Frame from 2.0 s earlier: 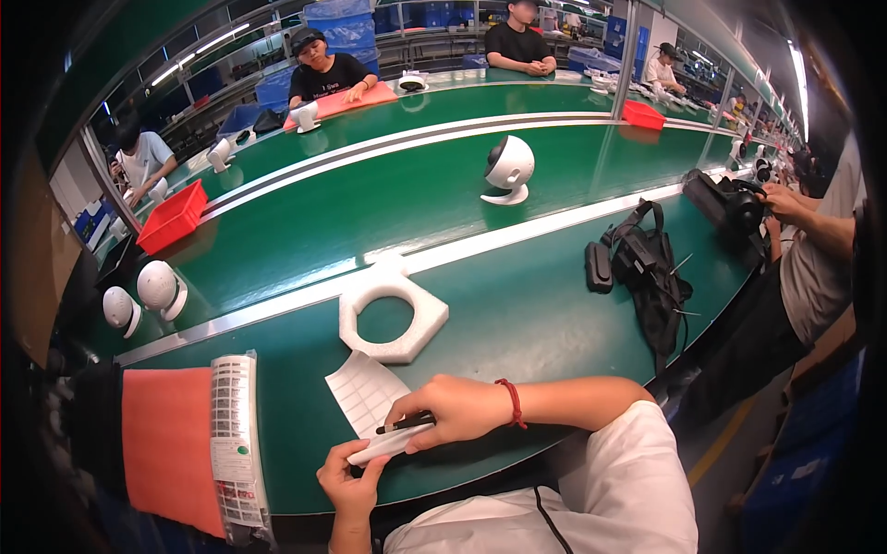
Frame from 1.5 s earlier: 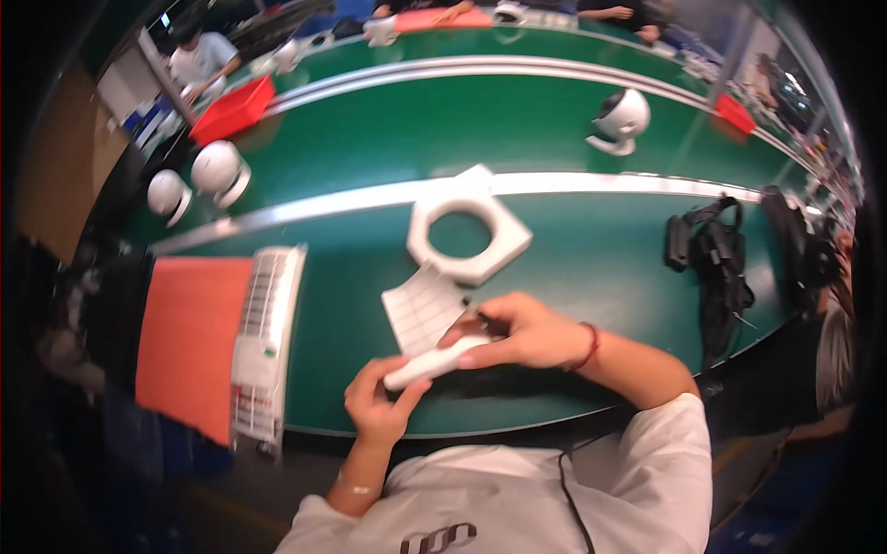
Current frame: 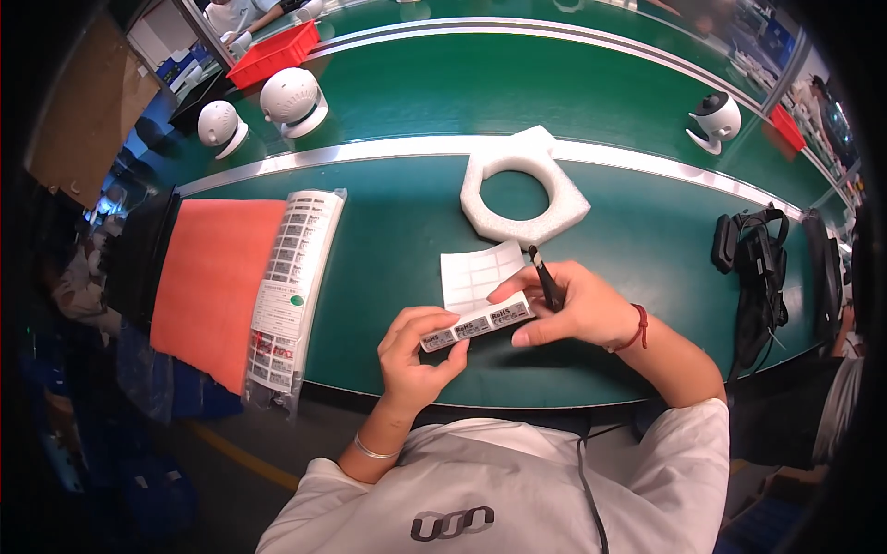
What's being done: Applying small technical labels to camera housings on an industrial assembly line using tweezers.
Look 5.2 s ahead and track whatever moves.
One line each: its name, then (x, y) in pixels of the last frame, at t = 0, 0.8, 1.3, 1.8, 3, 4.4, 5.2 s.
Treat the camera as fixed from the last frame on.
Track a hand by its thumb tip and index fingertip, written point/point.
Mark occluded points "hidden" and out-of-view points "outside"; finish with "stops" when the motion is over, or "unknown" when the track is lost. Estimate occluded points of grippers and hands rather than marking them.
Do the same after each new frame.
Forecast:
folded sheet of printed labels: (480, 305) (465, 313) (469, 327) (474, 332) (429, 323) (486, 325) (486, 315)
black tweezers: (545, 278) (540, 308) (540, 323) (527, 343) (447, 196) (581, 162) (642, 306)
white round camera housing: (292, 101) (292, 101) (292, 101) (292, 101) (292, 101) (511, 172) (525, 175)
left hand: (465, 342)/(453, 317) (461, 339)/(449, 323) (462, 337)/(459, 336) (473, 344)/(470, 341) (424, 348)/(417, 334) (481, 344)/(478, 324) (489, 335)/(493, 319)
right hand: (513, 332)/(495, 305) (507, 329)/(504, 318) (513, 335)/(506, 328) (505, 347)/(496, 340) (423, 226)/(422, 190) (560, 191)/(568, 153) (624, 299)/(623, 290)

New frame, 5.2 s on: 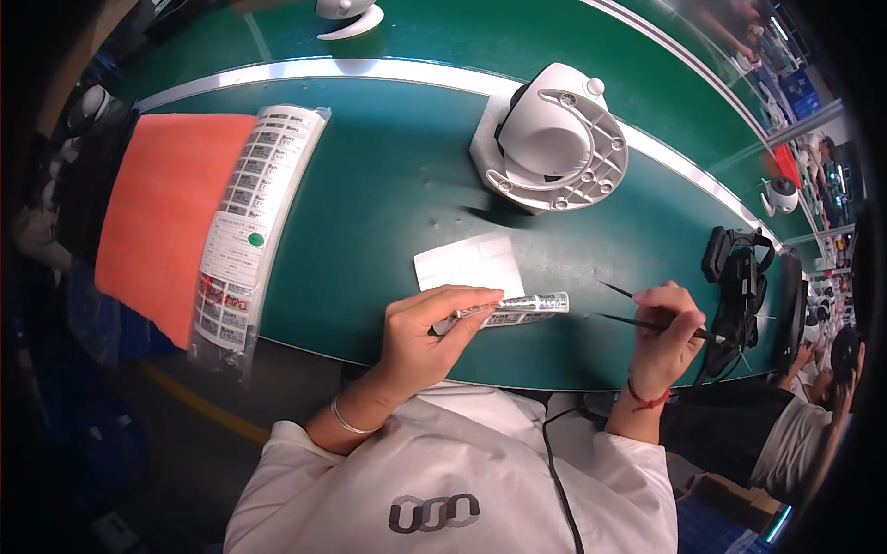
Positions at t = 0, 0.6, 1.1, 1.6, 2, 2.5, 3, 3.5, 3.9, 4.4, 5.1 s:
black tweezers: (657, 314) (590, 356) (583, 293) (568, 273) (564, 270) (581, 247) (624, 251) (626, 137) (619, 79) (547, 67) (631, 141)
white round camera housing: (557, 136) (557, 136) (557, 136) (557, 136) (557, 136) (557, 136) (557, 136) (560, 98) (638, 43) stops
white round camera housing: (346, 12) (346, 12) (346, 12) (346, 12) (346, 12) (346, 12) (346, 12) (346, 12) (346, 12) (543, 5) (546, 108)
left hand: (485, 309)/(494, 292) (494, 323)/(494, 279) (495, 331)/(496, 268) (496, 342)/(508, 295) (494, 342)/(507, 299) (494, 340)/(507, 299) (494, 343)/(505, 304) (493, 338)/(501, 302) (497, 335)/(504, 308) (498, 333)/(501, 308) (471, 303)/(472, 277)
right hand: (644, 305)/(639, 291) (551, 351)/(556, 340) (585, 317)/(589, 303) (561, 274)/(560, 246) (558, 265)/(554, 240) (566, 246)/(572, 225) (594, 245)/(596, 222) (605, 151)/(612, 128) (626, 91)/(628, 83) (558, 71)/(551, 58) (605, 152)/(609, 124)

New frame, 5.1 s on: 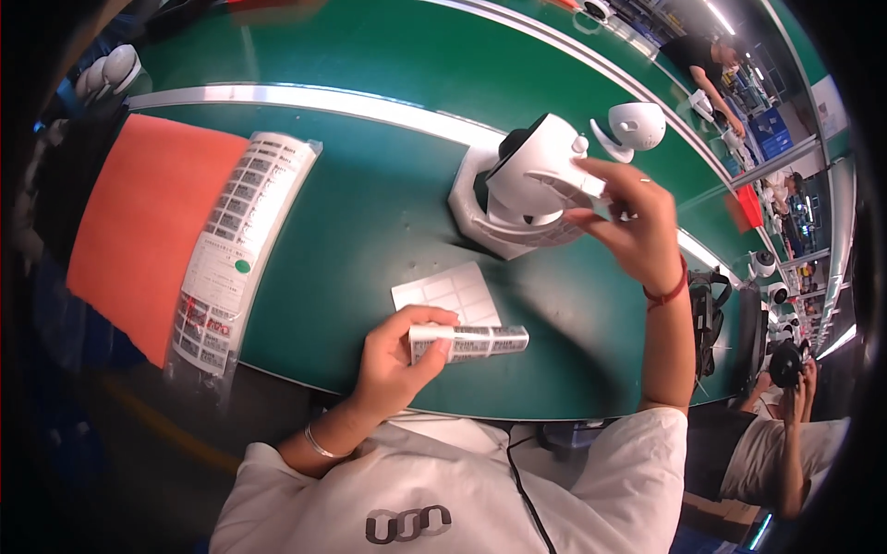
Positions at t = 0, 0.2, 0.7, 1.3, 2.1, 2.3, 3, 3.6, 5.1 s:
folded sheet of printed labels: (459, 319) (458, 314) (458, 329) (460, 341) (445, 325) (443, 318) stops
black tweezers: (607, 202) (649, 287) (598, 347) (552, 395) (573, 356) (542, 324) (522, 293) (508, 286) (583, 171)
left hand: (450, 344)/(451, 320) (448, 342)/(442, 322) (449, 344)/(449, 335) (449, 351)/(455, 339) (452, 353)/(459, 303) (452, 356)/(460, 304) (454, 362)/(465, 321) (453, 360)/(464, 322) (460, 356)/(469, 331)
right hand: (582, 211)/(588, 186) (629, 251)/(608, 256) (563, 351)/(573, 325) (513, 379)/(515, 368) (550, 345)/(547, 333) (539, 323)/(532, 297) (521, 282)/(513, 261) (507, 268)/(500, 249) (574, 165)/(583, 164)

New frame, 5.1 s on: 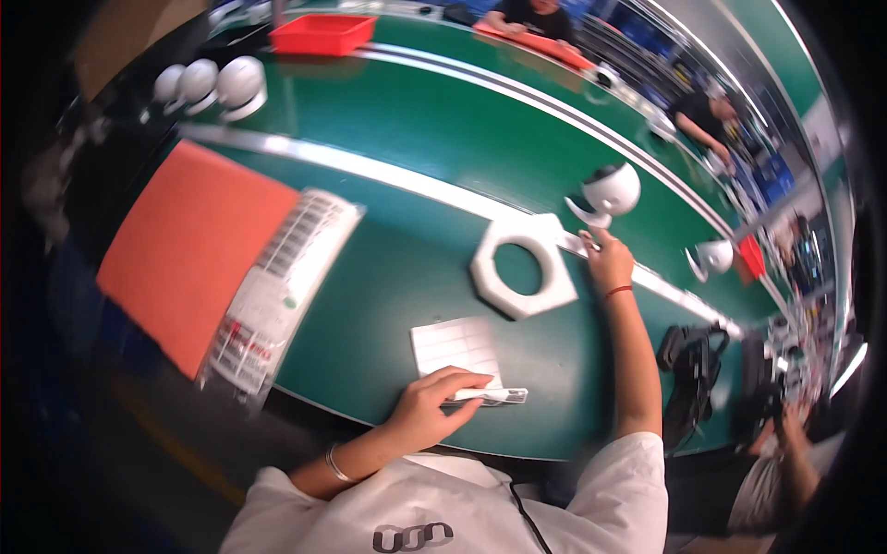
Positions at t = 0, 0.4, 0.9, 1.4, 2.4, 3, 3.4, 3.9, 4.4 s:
folded sheet of printed labels: (462, 363) (461, 365) (455, 362) (449, 356) (473, 363) (470, 364) (469, 366) (460, 371) (411, 361)
black tweezers: (592, 242) (592, 287) (583, 277) (575, 285) (611, 288) (604, 292) (601, 291) (600, 253) hidden
white round camera housing: (241, 86) (241, 86) (241, 86) (241, 86) (241, 86) (241, 86) (241, 86) (241, 86) (357, 94)
left hand: (476, 401)/(485, 379) (455, 394)/(464, 376) (444, 386)/(449, 365) (436, 380)/(438, 352) (487, 391)/(489, 370) (486, 393)/(489, 359) (487, 395)/(489, 361) (477, 405)/(476, 382) (440, 400)/(434, 383)
right hand: (584, 237)/(593, 235) (593, 268)/(599, 293) (594, 263)/(587, 279) (584, 270)/(579, 288) (611, 272)/(609, 291) (604, 276)/(608, 298) (599, 278)/(604, 298) (590, 234)/(595, 242) (383, 153)/(360, 123)

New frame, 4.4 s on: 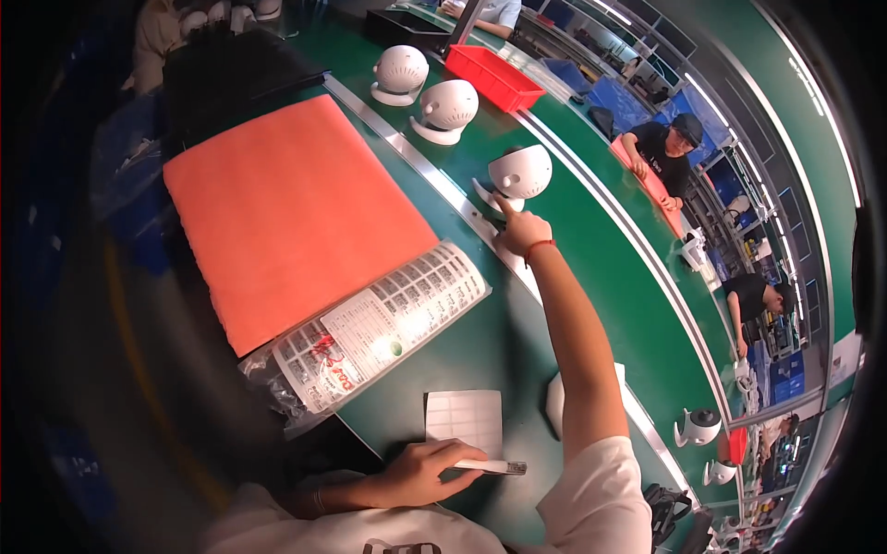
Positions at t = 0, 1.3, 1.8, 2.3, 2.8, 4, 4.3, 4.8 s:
folded sheet of printed labels: (468, 434) (518, 465) (522, 469) (507, 452) (503, 455) (496, 463) stops
black tweezers: hidden hidden (561, 497) (608, 506) (577, 515) (577, 476) (583, 468) (559, 467)
white round camera housing: (517, 176) (605, 395) stops
left hand: (477, 473)/(482, 459) (509, 476)/(509, 467) (511, 483)/(513, 472) (503, 468)/(504, 452) (501, 467)/(501, 450) (491, 481)/(504, 461) unknown
right hand: (502, 234)/(495, 195) (575, 470)/(599, 451) (530, 490)/(533, 485) (611, 488)/(585, 489) (551, 504)/(564, 490) (568, 453)/(575, 449) (568, 451)/(579, 444) (559, 449)/(569, 440)

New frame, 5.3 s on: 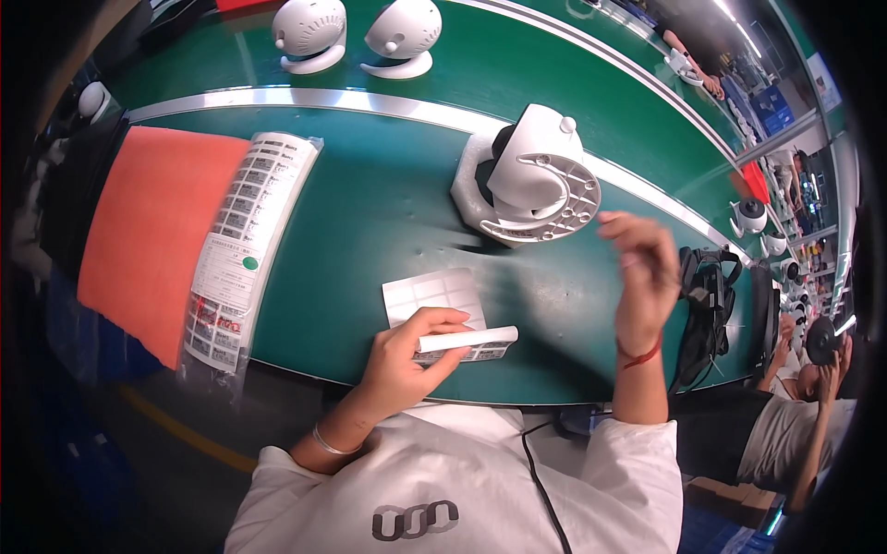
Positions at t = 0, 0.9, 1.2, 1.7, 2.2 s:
folded sheet of printed labels: (446, 321) (446, 321) (446, 321) (436, 306) (455, 303)
black tweezers: (554, 197) (563, 106) (474, 94) (563, 92) (589, 292)
white round camera housing: (542, 170) (597, 77) (567, 56) stops
white round camera housing: (403, 33) (403, 33) (436, 36) (501, 67) (533, 184)
left hand: (464, 349)/(460, 317) (471, 349)/(469, 323) (473, 349)/(468, 324) (441, 322)/(408, 277) (430, 311)/(430, 295)
right hand: (615, 246)/(605, 228) (564, 104)/(579, 105) (485, 101)/(467, 87) (544, 111)/(550, 96) (542, 289)/(556, 228)

